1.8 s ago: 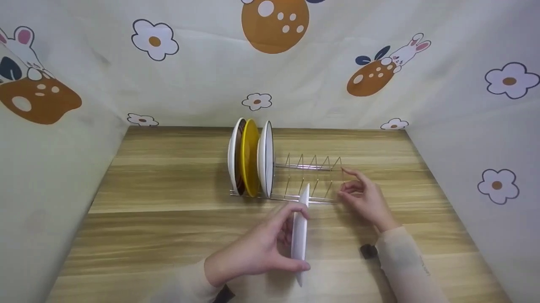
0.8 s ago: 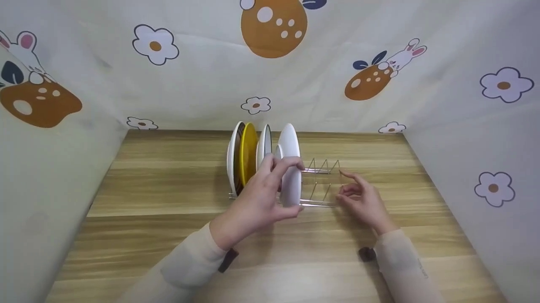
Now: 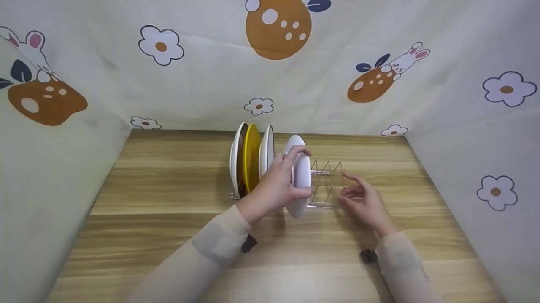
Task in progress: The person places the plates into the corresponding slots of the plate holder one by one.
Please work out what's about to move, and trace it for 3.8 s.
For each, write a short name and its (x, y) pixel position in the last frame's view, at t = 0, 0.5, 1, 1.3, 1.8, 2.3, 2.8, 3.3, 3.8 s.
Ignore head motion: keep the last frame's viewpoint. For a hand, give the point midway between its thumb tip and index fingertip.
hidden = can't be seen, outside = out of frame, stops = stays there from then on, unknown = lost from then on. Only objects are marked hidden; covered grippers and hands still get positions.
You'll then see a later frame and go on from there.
white plate with navy rim and red ring: (299, 176) (298, 170) (297, 168) (297, 168) (293, 167) (286, 167) (279, 165) stops
left hand: (308, 176) (308, 154) (307, 144) (305, 143) (299, 141) (297, 139) (288, 139) (248, 163) (227, 172)
right hand: (338, 189) (337, 189) (338, 189) (338, 189) (338, 189) (338, 188) (337, 189) (339, 188) (351, 185)

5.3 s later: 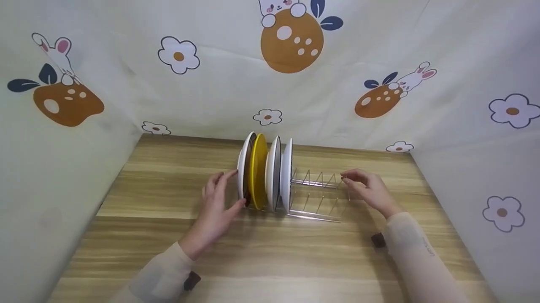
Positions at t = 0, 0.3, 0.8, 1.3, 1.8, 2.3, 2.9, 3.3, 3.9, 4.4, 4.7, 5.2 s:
metal wire plate rack: (294, 196) (295, 198) (296, 200) (295, 202) (294, 204) (293, 206) (293, 209) (293, 211) (292, 214) (290, 216) stops
grey patterned plate with thin dark rim: (273, 173) (274, 173) (276, 174) (276, 173) (280, 173) (282, 171) (285, 171) stops
yellow plate: (259, 172) (260, 172) (261, 170) (261, 168) (264, 166) (269, 163) (273, 161) (276, 161) (279, 160) (282, 160) stops
brown plate with white rim: (246, 169) (246, 169) (248, 167) (249, 164) (254, 160) (261, 157) (268, 155) (272, 155) (276, 154) (280, 153) stops
left hand: (237, 188) (238, 187) (237, 185) (234, 181) (234, 175) (236, 169) (239, 164) (240, 162) (242, 158) stops
right hand: (339, 180) (341, 183) (343, 188) (345, 196) (346, 207) (345, 219) (342, 230) (338, 235) (328, 246) (324, 252) (320, 256) (311, 263)

